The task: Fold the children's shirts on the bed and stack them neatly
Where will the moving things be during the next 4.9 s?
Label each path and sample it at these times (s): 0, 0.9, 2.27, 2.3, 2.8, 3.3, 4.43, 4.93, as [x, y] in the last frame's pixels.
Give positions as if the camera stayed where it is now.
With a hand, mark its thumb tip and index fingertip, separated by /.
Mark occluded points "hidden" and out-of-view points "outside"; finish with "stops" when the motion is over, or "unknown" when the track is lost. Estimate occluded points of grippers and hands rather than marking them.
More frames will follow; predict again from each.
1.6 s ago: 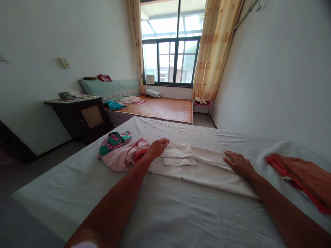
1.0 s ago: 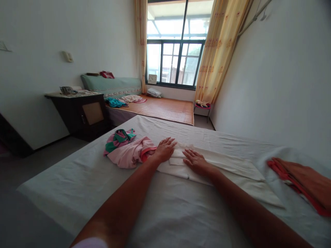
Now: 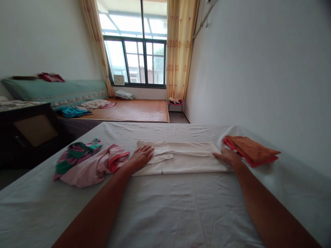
white shirt: [180, 158] [157, 161] [112, 171] [122, 169] [132, 165] [138, 161] [250, 132] [252, 146]
right hand: [213, 153]/[220, 155] [177, 154]/[178, 150] [136, 146]/[136, 147] [139, 143]/[139, 144] [147, 159]/[146, 153] [149, 153]/[152, 151] [258, 130]/[254, 127] [236, 146]/[236, 143]

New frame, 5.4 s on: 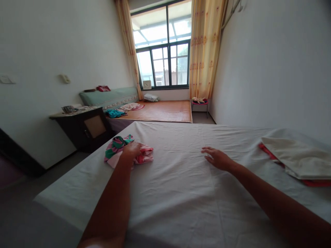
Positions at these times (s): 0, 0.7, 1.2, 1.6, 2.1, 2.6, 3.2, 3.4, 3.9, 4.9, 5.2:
pink shirt with red collar: [139, 154] [192, 153] [190, 148] [196, 153] [198, 150] [194, 165] [195, 167] [194, 167] [194, 157] [195, 146] [193, 159]
left hand: [141, 151]/[142, 147] [184, 159]/[182, 154] [173, 136]/[175, 135] [166, 135]/[167, 136] [174, 155]/[177, 153] [158, 145]/[158, 140] [164, 154]/[167, 155] [164, 154]/[166, 155] [161, 133]/[160, 137] [166, 157]/[171, 158] [157, 176]/[163, 181]
right hand: [206, 157]/[200, 153] [210, 138]/[202, 140] unknown

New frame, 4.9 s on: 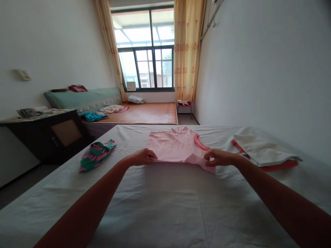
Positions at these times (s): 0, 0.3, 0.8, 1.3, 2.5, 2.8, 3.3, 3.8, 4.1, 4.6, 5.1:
pink shirt with red collar: [178, 147] [177, 160] [178, 164] [177, 163] [180, 163] [178, 148] [178, 150] [183, 149] stops
left hand: [151, 161]/[156, 161] [141, 182]/[148, 186] [157, 154]/[158, 149] [156, 156]/[158, 150] [142, 171]/[144, 172] [150, 143]/[148, 142] [149, 153]/[153, 152] [177, 150]/[178, 148] [186, 149]/[183, 149] [178, 149]/[185, 151] [178, 152]/[186, 152]
right hand: [208, 165]/[211, 166] [216, 196]/[213, 193] [200, 139]/[201, 136] [202, 147]/[200, 145] [215, 170]/[212, 171] [206, 145]/[207, 148] [208, 159]/[211, 161] [204, 152]/[201, 150] [207, 150]/[201, 148] [214, 151]/[206, 150] [209, 153]/[201, 149]

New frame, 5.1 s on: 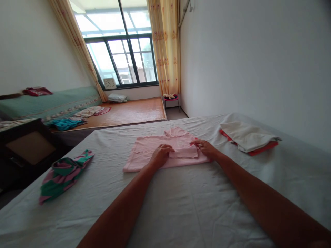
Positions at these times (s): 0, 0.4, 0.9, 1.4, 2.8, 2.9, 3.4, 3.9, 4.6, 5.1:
pink shirt with red collar: [170, 150] [170, 151] [168, 149] [169, 150] [168, 155] [168, 156] [171, 155] [168, 155] [166, 155] [164, 156]
left hand: [167, 153]/[175, 152] [168, 151]/[174, 149] [177, 157]/[180, 151] [168, 156]/[169, 150] [130, 152]/[136, 152] [132, 154]/[139, 150] [171, 163]/[172, 152] [165, 146]/[167, 144] [174, 156]/[176, 149] [133, 153]/[138, 153]
right hand: [198, 148]/[190, 145] [195, 145]/[190, 144] [186, 152]/[181, 146] [198, 150]/[196, 145] [192, 148]/[189, 147] [193, 154]/[187, 149] [190, 147]/[190, 149] [190, 142]/[190, 144] [181, 159]/[177, 150] [191, 152]/[183, 150]

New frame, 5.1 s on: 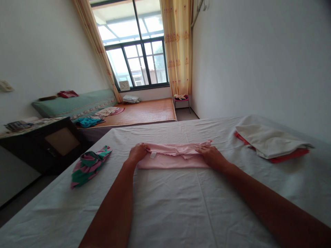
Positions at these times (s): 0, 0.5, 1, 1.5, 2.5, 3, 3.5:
pink shirt with red collar: [175, 156] [179, 155] [178, 156] [181, 155] [211, 155] [203, 153] [203, 154]
left hand: [146, 151]/[150, 151] [145, 151]/[149, 153] [147, 145]/[147, 146] [146, 143]/[144, 139] [211, 141]/[207, 140] [194, 157]/[191, 147] [192, 160]/[189, 149]
right hand: [203, 154]/[195, 151] [213, 151]/[200, 146] [206, 144]/[204, 139] [210, 141]/[207, 137] [226, 135]/[221, 137] [201, 152]/[197, 146] [203, 146]/[204, 141]

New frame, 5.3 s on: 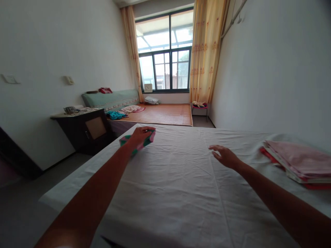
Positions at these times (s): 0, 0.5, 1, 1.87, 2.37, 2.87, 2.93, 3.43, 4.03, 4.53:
green and pink striped shirt: [140, 141] [208, 139] [216, 146] [203, 156] [208, 164] [203, 156] [203, 156] [203, 154] [205, 167] [204, 165]
left hand: [151, 134]/[153, 130] [191, 108]/[193, 99] [169, 123]/[168, 119] [167, 144]/[170, 146] [193, 156]/[193, 155] [172, 129]/[170, 128] [173, 133]/[172, 132] [169, 157]/[171, 157] [164, 179]/[168, 177] [164, 176]/[168, 174]

